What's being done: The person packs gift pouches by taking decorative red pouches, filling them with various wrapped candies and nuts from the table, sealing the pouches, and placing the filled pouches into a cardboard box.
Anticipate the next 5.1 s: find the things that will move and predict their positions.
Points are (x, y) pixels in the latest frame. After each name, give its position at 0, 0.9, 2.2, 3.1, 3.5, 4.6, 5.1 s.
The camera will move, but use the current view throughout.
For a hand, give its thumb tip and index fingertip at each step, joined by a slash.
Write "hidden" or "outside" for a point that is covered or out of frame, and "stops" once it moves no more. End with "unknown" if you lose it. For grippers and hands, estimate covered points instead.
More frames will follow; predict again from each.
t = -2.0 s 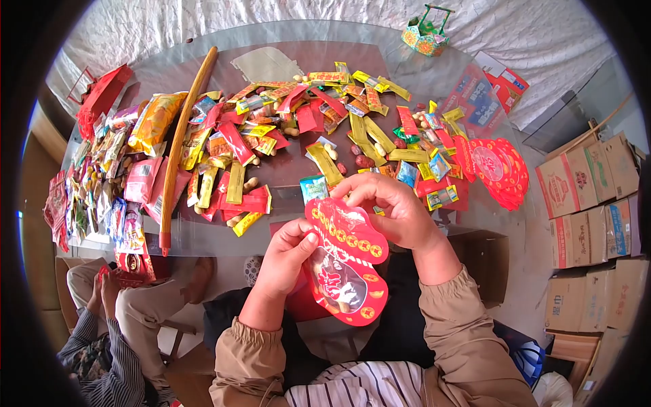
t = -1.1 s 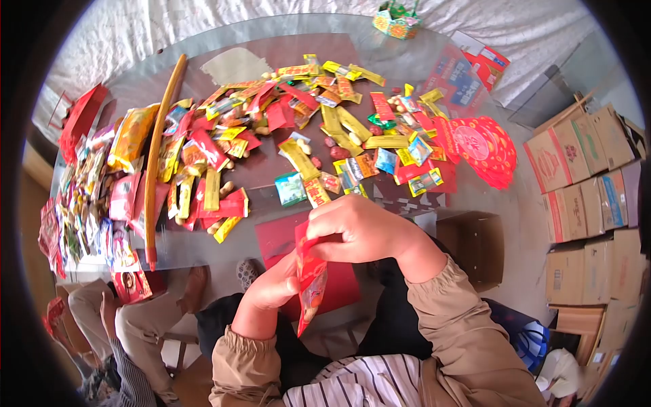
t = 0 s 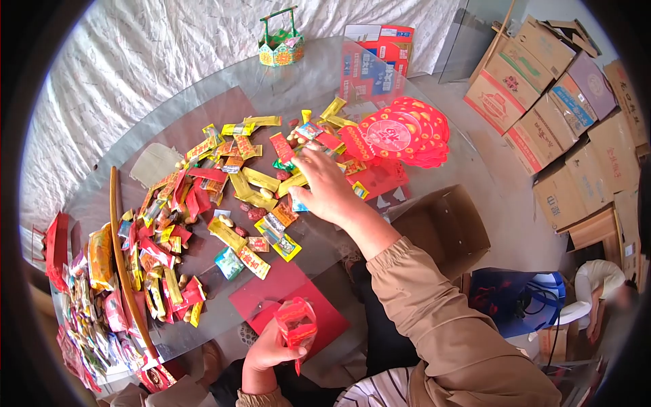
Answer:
red gift pouch with clear window: (296, 326) (314, 326) (314, 331) (259, 333) (251, 339) (248, 330) (253, 318)
green foil candy: (284, 166) (284, 166) (254, 186) (208, 280) (209, 308) hidden hidden
left hand: (308, 353)/(306, 306) (321, 349)/(319, 311) (323, 352)/(314, 308) (249, 350)/(274, 305) (231, 343)/(260, 300) (222, 323)/(255, 298) (206, 310)/(249, 286)
right hand: (292, 189)/(296, 160) (283, 184)/(286, 157) (266, 194)/(261, 184) (220, 281)/(215, 270) (224, 308)/(220, 296) (233, 296)/(239, 288) (256, 301)/(249, 290)

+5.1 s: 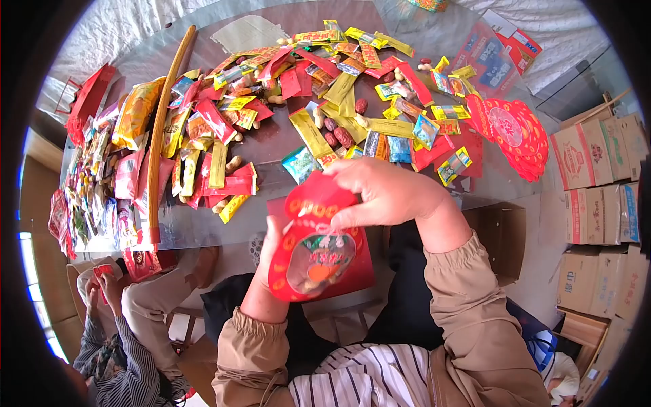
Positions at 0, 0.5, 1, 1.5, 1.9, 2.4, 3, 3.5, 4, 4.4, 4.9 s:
red gift pouch with clear window: (316, 242) (324, 202) (321, 203) (319, 202) (312, 205) (311, 203) (320, 201) (329, 219) (323, 215) stops
blue wrapped candy: (400, 150) (400, 150) (400, 150) (400, 150) (400, 150) (400, 150) (400, 150) (399, 146) (411, 138) (367, 156) hidden
left hand: (259, 210)/(323, 201) (290, 208)/(305, 186) (282, 201)/(305, 187) (308, 214)/(311, 195) (307, 211)/(311, 190) (301, 207)/(306, 188) (296, 215)/(301, 197) (297, 237)/(303, 209) (294, 230)/(299, 206) (297, 226)/(304, 205) (298, 224)/(303, 202)
right hand: (336, 224)/(331, 207) (353, 174)/(351, 167) (351, 202)/(337, 181) (344, 200)/(333, 183) (330, 210)/(310, 198) (326, 214)/(313, 198) (395, 118)/(381, 131) (397, 153)/(390, 131) (419, 118)/(422, 120) (378, 152)/(383, 151) (381, 176)/(369, 173)

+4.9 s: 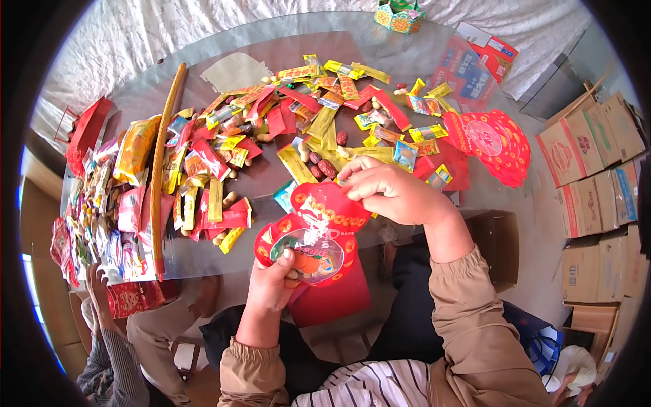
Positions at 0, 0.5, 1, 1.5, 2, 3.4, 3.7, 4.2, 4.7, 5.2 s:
red gift pouch with clear window: (311, 238) (312, 244) (307, 244) (306, 241) (308, 243) (299, 237) (297, 238) (298, 241) stops
orange and silver wrapped candy: (359, 172) (359, 172) (359, 172) (359, 172) (359, 172) (327, 188) hidden hidden hidden hidden
left hand: (290, 251)/(294, 231) (294, 252)/(298, 236) (294, 248)/(298, 237) (298, 248)/(295, 232) (302, 250)/(298, 233) (282, 247)/(279, 238) (285, 247)/(281, 235) (285, 248)/(284, 237) stops
right hand: (361, 202)/(350, 200) (357, 219)/(353, 224) (343, 227)/(322, 224) (347, 223)/(334, 225) (344, 229)/(334, 230) (335, 193)/(339, 192) (339, 202)/(333, 197) (331, 220)/(319, 209) (331, 223)/(317, 214) (332, 234)/(320, 218)

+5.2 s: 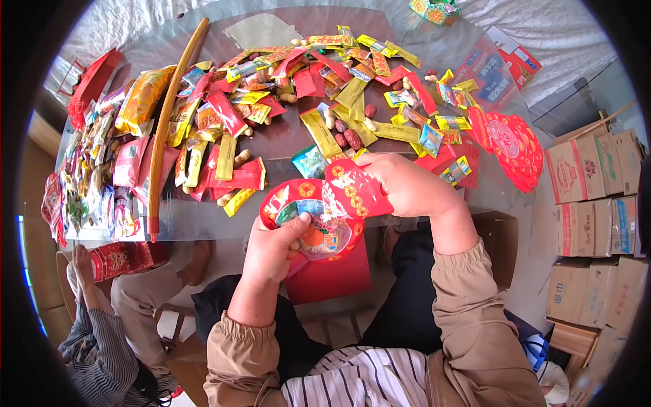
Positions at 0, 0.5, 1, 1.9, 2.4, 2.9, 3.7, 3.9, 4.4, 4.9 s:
red gift pouch with clear window: (323, 211) (323, 211) (321, 215) (317, 200) (330, 179) (363, 184) (507, 244) (481, 247) (459, 251) (424, 255)
left hand: (305, 215)/(306, 203) (303, 213)/(305, 203) (302, 212)/(304, 204) (289, 206)/(291, 188) (293, 206)/(304, 197) (293, 201)/(318, 201) (333, 199)/(325, 193) (329, 195)/(323, 185) (327, 191)/(317, 179) (323, 190)/(314, 178)
right hand: (358, 206)/(346, 188) (354, 204)/(339, 190) (358, 208)/(344, 206) (342, 178)/(331, 159) (358, 154)/(351, 135) (394, 161)/(387, 140) (511, 249)/(515, 241) (488, 254)/(490, 252) (463, 251)/(466, 247) (429, 260)/(428, 259)

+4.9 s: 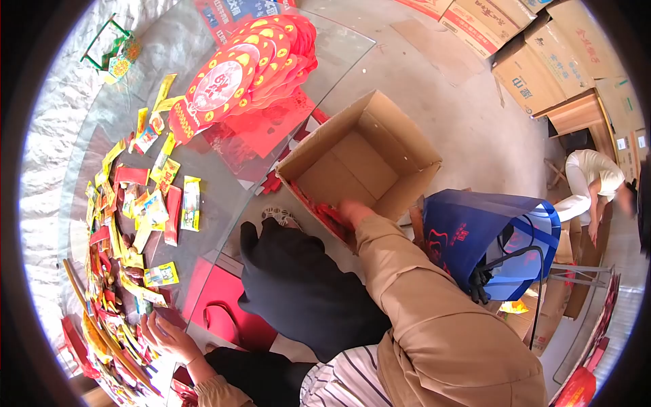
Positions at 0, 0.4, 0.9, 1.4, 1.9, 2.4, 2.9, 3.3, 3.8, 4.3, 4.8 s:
red gift pouch with clear window: (220, 84) (220, 84) (220, 84) (220, 84) (220, 84) (214, 89) (208, 94) (125, 283) (170, 312) (164, 327) (151, 331)
left hand: (156, 319)/(151, 315) (156, 319)/(151, 314) (157, 319)/(152, 315) (159, 321)/(153, 316) (159, 322)/(154, 318) (160, 323)/(154, 319) (161, 323)/(153, 319) (162, 323)/(151, 321) (170, 315)/(156, 308) (172, 322)/(154, 315) (133, 359)/(131, 327)
right hand: (338, 214)/(339, 211) (339, 232)/(340, 230) (338, 220)/(337, 215) (337, 201)/(340, 194) (244, 133)/(246, 98) (201, 130)/(204, 110) (213, 115)/(211, 110) (135, 281)/(120, 292) (142, 307)/(154, 309) (141, 320)/(139, 306) (126, 312)/(130, 301)

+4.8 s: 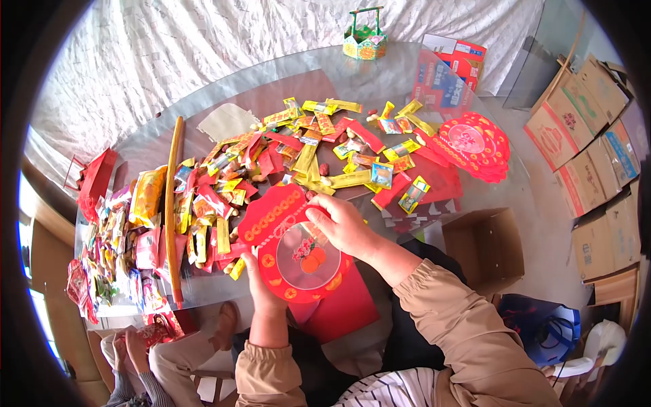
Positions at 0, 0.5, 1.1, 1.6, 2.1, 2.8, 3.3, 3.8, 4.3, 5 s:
red gift pouch with clear window: (299, 247) (311, 264) (307, 266) (310, 265) (312, 265) (318, 268) (313, 257) (293, 241) (286, 230) (282, 217)
left hand: (242, 252)/(272, 228) (289, 259)/(299, 243) (285, 257)/(296, 247) (288, 259)/(300, 249) (291, 261)/(302, 253) (300, 265)/(309, 258) (294, 265)/(292, 261) (262, 263)/(263, 262) (266, 263)/(271, 262) (264, 254)/(276, 254)
right hand: (307, 212)/(310, 209) (299, 245)/(286, 214) (298, 241)/(285, 220) (306, 233)/(293, 214) (308, 230)/(296, 214) (307, 240)/(308, 231) (317, 232)/(322, 225) (327, 228)/(316, 214) (339, 224)/(324, 218) (350, 220)/(326, 207)

